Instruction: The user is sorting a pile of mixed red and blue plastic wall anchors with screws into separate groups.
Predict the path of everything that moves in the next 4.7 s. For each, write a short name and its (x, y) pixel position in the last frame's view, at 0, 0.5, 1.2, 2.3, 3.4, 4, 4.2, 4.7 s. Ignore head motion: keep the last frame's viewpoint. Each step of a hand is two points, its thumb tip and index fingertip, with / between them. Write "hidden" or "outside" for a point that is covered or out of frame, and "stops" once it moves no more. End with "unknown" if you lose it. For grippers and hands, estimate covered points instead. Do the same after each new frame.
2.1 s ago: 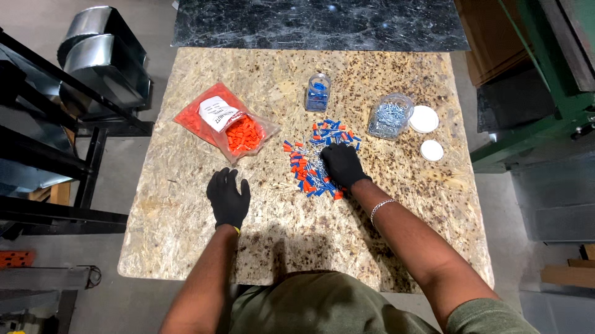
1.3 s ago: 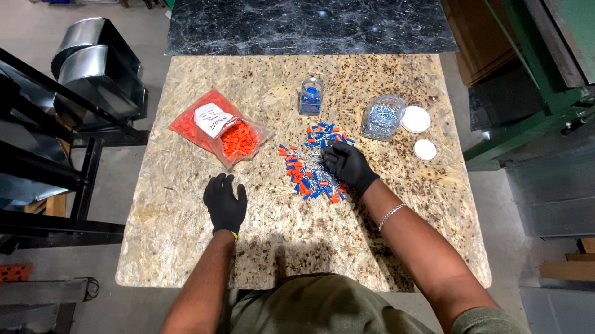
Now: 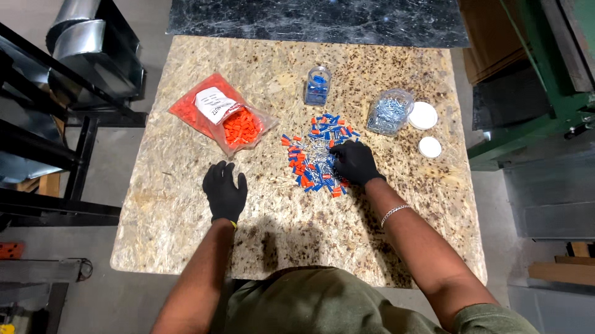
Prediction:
small silver screw: hidden hidden (341, 146) hidden (321, 153) hidden hidden hidden
right hand: (335, 160)/(332, 152) (329, 161)/(327, 157) (346, 143)/(342, 140) (316, 149)/(318, 148) (322, 149)/(321, 151) (407, 95)/(405, 91) (392, 105)/(389, 100) (331, 161)/(324, 150)

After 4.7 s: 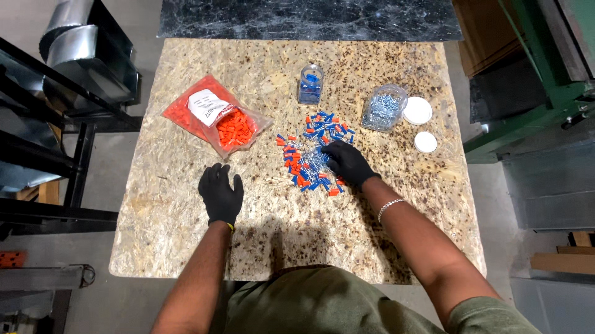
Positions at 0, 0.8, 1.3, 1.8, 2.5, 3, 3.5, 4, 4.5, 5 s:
left hand: (237, 176)/(228, 167) (237, 176)/(228, 167) (238, 176)/(228, 167) (237, 177)/(228, 167) (278, 160)/(278, 147) (284, 150)/(290, 137) (234, 118)/(216, 100) (284, 148)/(287, 139) (282, 147)/(293, 143) (291, 140)/(291, 131)
right hand: (326, 160)/(320, 150) (322, 155)/(325, 152) (328, 148)/(329, 147) (383, 98)/(385, 90) (361, 170)/(375, 155) stops

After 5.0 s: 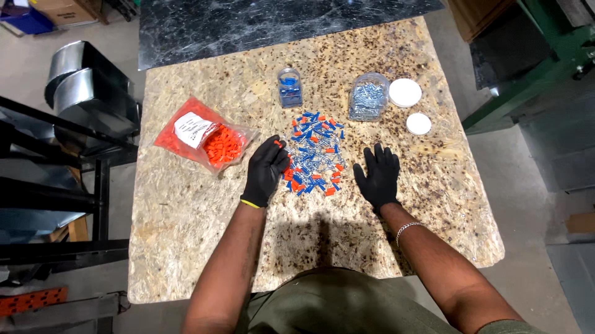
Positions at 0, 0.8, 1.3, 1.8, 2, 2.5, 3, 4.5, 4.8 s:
left hand: (276, 147)/(276, 137) (269, 153)/(274, 145) (276, 133)/(273, 125) (285, 71)/(277, 56) (277, 75)/(278, 69) (274, 140)/(278, 136) (283, 135)/(281, 134) (280, 146)/(279, 139) (285, 149)/(281, 143)

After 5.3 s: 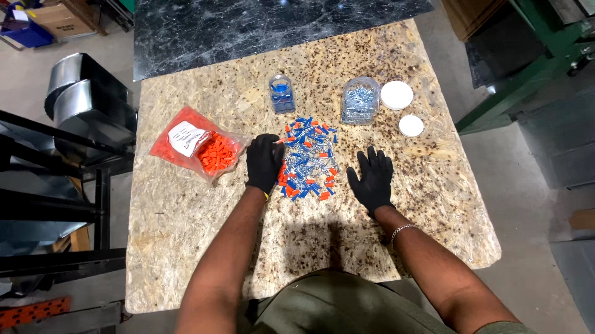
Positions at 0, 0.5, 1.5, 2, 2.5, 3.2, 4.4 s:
left hand: (281, 144)/(277, 138) (213, 154)/(199, 146) (274, 154)/(273, 155) (239, 145)/(239, 143) (272, 158)/(272, 152) (307, 155)/(307, 158) (354, 76)/(352, 65)

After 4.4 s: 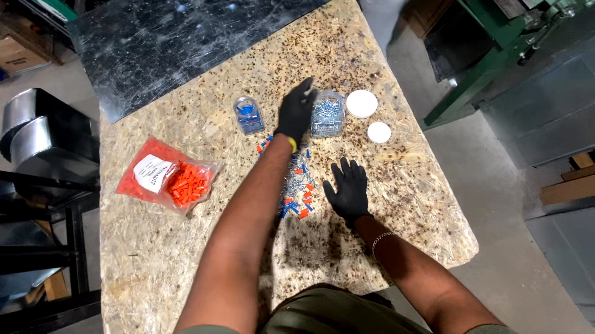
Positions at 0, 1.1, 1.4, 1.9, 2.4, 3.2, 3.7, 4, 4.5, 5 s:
left hand: (315, 91)/(311, 80) (278, 172)/(282, 167) (286, 174)/(287, 174) (281, 170)/(280, 175) (320, 115)/(315, 121) (277, 154)/(280, 149) (281, 154)/(282, 154) (279, 159)/(278, 155) (250, 131)/(251, 128) (226, 113)/(226, 109)

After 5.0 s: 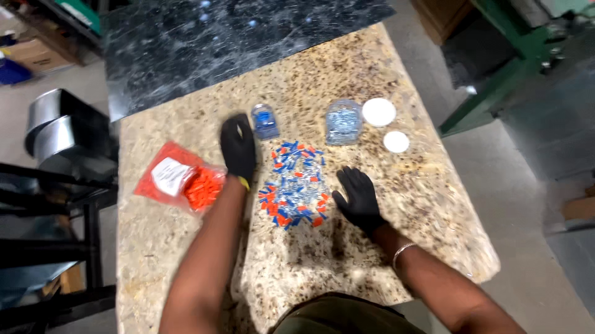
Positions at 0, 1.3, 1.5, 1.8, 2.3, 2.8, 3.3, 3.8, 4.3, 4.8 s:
blue plastic wall anchor: hidden hidden hidden hidden hidden hidden hidden (301, 166) (283, 150) hidden
left hand: (244, 122)/(244, 117) (275, 158)/(254, 140) (277, 156)/(261, 142) (287, 177)/(276, 164) (291, 203)/(267, 188) (222, 238)/(206, 228) (170, 256)/(149, 257) stops
right hand: (331, 191)/(336, 171) (303, 180)/(311, 159) (301, 183)/(309, 161) (288, 187)/(290, 166) (292, 218)/(296, 181) (311, 176)/(312, 164) (307, 175)/(311, 170) (305, 168)/(299, 157) (283, 156)/(283, 149) (271, 125)/(272, 126)

